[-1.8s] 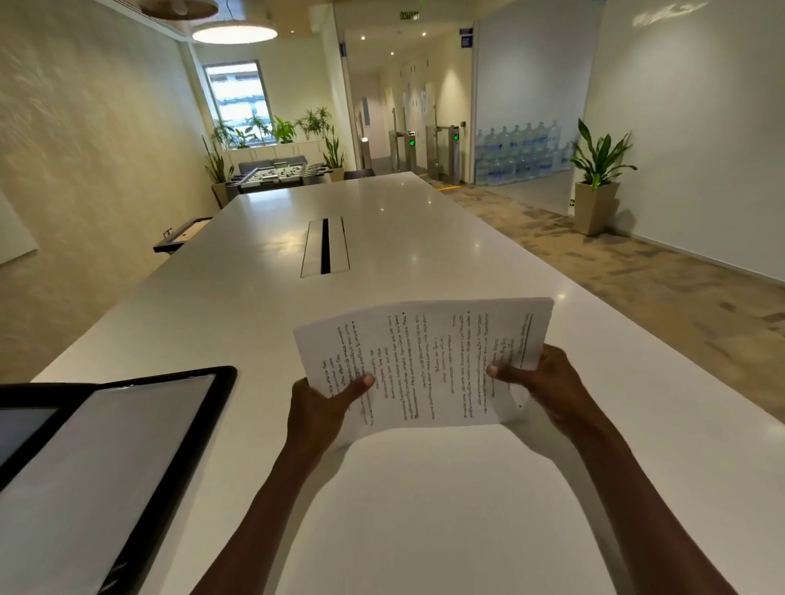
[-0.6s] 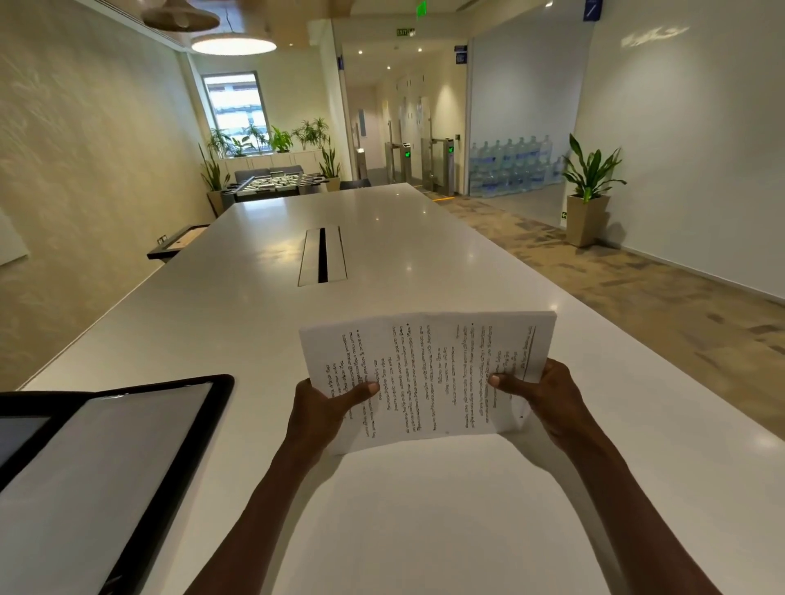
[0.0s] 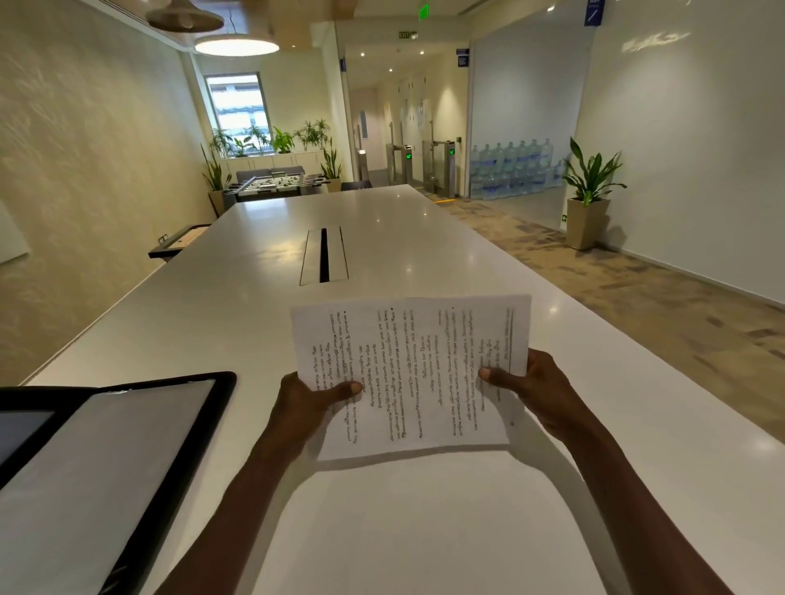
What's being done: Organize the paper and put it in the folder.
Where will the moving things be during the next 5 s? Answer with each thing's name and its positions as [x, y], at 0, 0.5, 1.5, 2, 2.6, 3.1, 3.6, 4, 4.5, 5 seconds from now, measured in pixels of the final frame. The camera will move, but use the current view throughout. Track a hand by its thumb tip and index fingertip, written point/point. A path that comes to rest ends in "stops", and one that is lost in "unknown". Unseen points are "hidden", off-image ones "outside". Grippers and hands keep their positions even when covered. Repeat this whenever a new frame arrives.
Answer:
stack of handwritten papers: [412, 374] [325, 398] [186, 417] [181, 423] [286, 335] [362, 337] [366, 357] [357, 367] [363, 364] [363, 361]
black zip folder with blue stripe: [80, 469] [80, 469] outside outside [107, 387] [252, 362] [271, 397] [273, 408] [277, 421] [272, 401]
left hand: [362, 391]/[350, 366] [244, 399]/[250, 385] outside outside outside [124, 315]/[136, 315] [168, 345]/[178, 343] [175, 357]/[185, 354] [204, 377]/[202, 365] [333, 446]/[321, 432]
right hand: [483, 371]/[479, 352] [392, 385]/[392, 361] [251, 414]/[257, 392] [249, 424]/[256, 402] [349, 364]/[359, 344] [426, 363]/[432, 341] [420, 376]/[427, 358] [410, 381]/[415, 364] [417, 381]/[422, 362] [415, 381]/[423, 361]

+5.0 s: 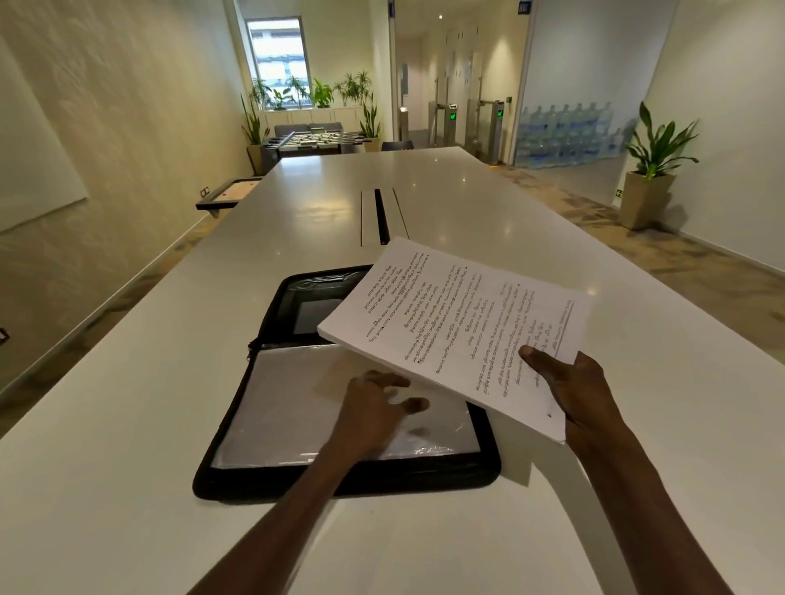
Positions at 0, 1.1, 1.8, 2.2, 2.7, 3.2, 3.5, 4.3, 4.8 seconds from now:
stack of handwritten papers: [462, 328] [571, 324] [555, 357] [536, 377] [540, 377] [538, 370] [534, 367] [520, 387] [530, 382]
left hand: [425, 407]/[411, 393] [411, 376]/[417, 393] [416, 368]/[409, 364] [461, 366]/[436, 379] [444, 355]/[437, 356] [439, 332]/[445, 345] [445, 308]/[445, 315] [437, 408]/[428, 404] [470, 424]/[460, 417]
right hand: [521, 353]/[527, 333] [628, 347]/[643, 325] [617, 365]/[626, 346] [602, 377]/[605, 357] [600, 380]/[602, 358] [615, 382]/[607, 360] [610, 388]/[602, 370] [591, 396]/[582, 377] [599, 382]/[595, 367]

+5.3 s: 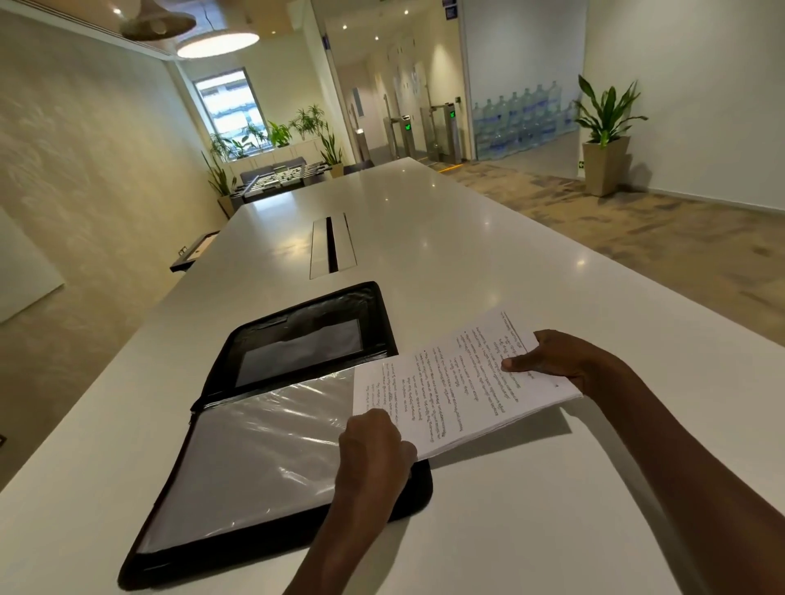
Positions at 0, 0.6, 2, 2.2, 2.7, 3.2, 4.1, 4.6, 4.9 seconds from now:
stack of handwritten papers: [448, 393] [438, 409] [338, 427] [322, 431] [296, 440] [275, 446] stops
left hand: [402, 444]/[396, 445] [397, 454]/[388, 463] [396, 438]/[389, 461] [394, 435]/[387, 458] [398, 422]/[390, 441] [390, 423]/[390, 443] [311, 432]/[297, 426] [253, 462]/[238, 455] [250, 455]/[224, 421]
right hand: [507, 373]/[501, 364] [537, 389]/[537, 390] [434, 397]/[429, 392] [421, 405]/[421, 403] [396, 421]/[389, 407] [382, 422]/[372, 421] [381, 461]/[395, 475] [420, 434]/[430, 436] [331, 416]/[352, 373]

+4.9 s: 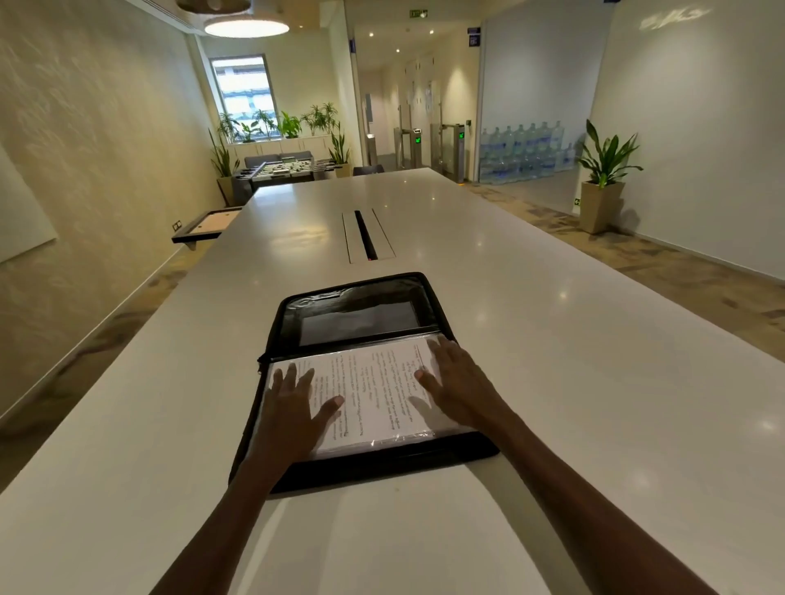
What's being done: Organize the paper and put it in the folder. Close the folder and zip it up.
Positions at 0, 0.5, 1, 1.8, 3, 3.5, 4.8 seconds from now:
black zip folder with blue stripe: [358, 362] [358, 362] [358, 362] [363, 363] [354, 350] [346, 351] [365, 408]
left hand: [337, 398]/[307, 369] [328, 426]/[303, 389] [300, 378]/[296, 402] [258, 307]/[271, 329] [230, 268]/[250, 275] [207, 259]/[231, 271] [231, 436]/[241, 418]
right hand: [418, 371]/[431, 339] [431, 403]/[449, 369] [420, 385]/[440, 385] [439, 284]/[430, 312] [454, 251]/[446, 268] [461, 242]/[449, 257] [487, 401]/[489, 392]

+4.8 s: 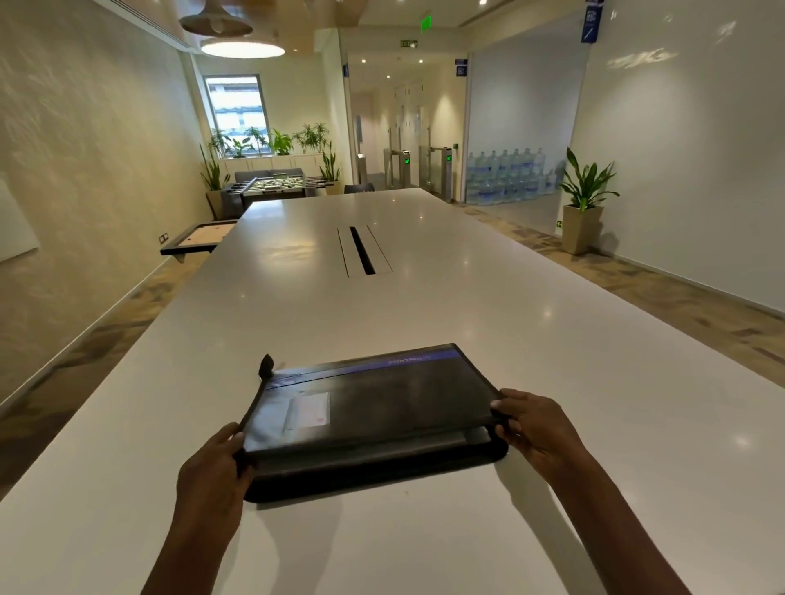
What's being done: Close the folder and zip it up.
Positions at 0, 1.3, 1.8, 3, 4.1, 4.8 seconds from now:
black zip folder with blue stripe: [372, 415] [371, 404] [372, 406] [356, 360] [368, 400] [364, 399]
left hand: [245, 441]/[254, 424] [258, 447]/[264, 457] [263, 449]/[263, 455] [281, 350]/[291, 359] [295, 422]/[306, 420] [278, 496]/[275, 479]
right hand: [491, 407]/[491, 398] [457, 427]/[473, 426] [351, 446]/[370, 447] [429, 349]/[422, 345] [424, 374]/[430, 379] [325, 467]/[333, 472]

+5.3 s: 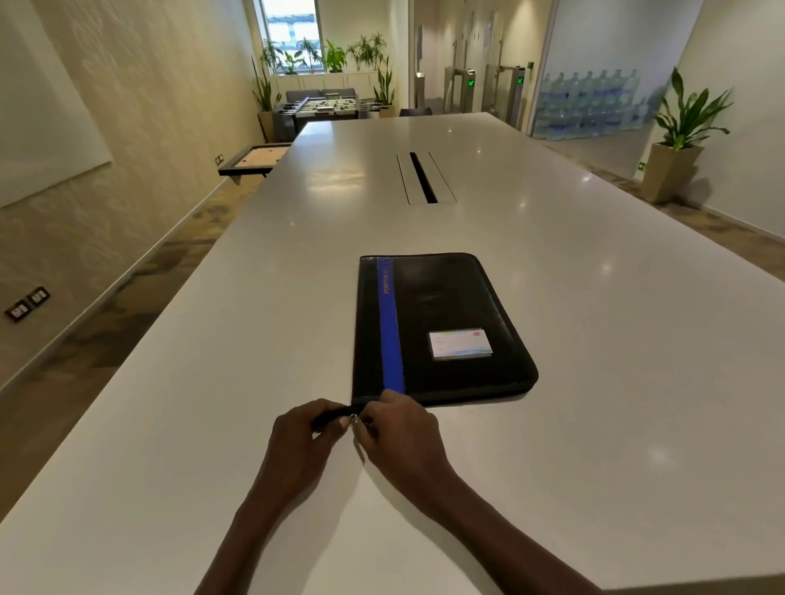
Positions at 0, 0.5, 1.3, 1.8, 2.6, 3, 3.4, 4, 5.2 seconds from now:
left hand: [347, 419]/[355, 416] [340, 411]/[345, 410] [365, 416]/[363, 392] [363, 421]/[361, 395] [420, 412]/[423, 386] [483, 393]/[481, 367] [458, 418]/[467, 391] [544, 369]/[514, 361] [531, 329]/[504, 338]
right hand: [352, 416]/[364, 426] [363, 406]/[371, 428] [398, 403]/[406, 421] [453, 434]/[457, 436] [516, 436]/[529, 430] [512, 396]/[517, 414] [549, 396]/[565, 410] [541, 368]/[536, 373] [521, 330]/[517, 334]

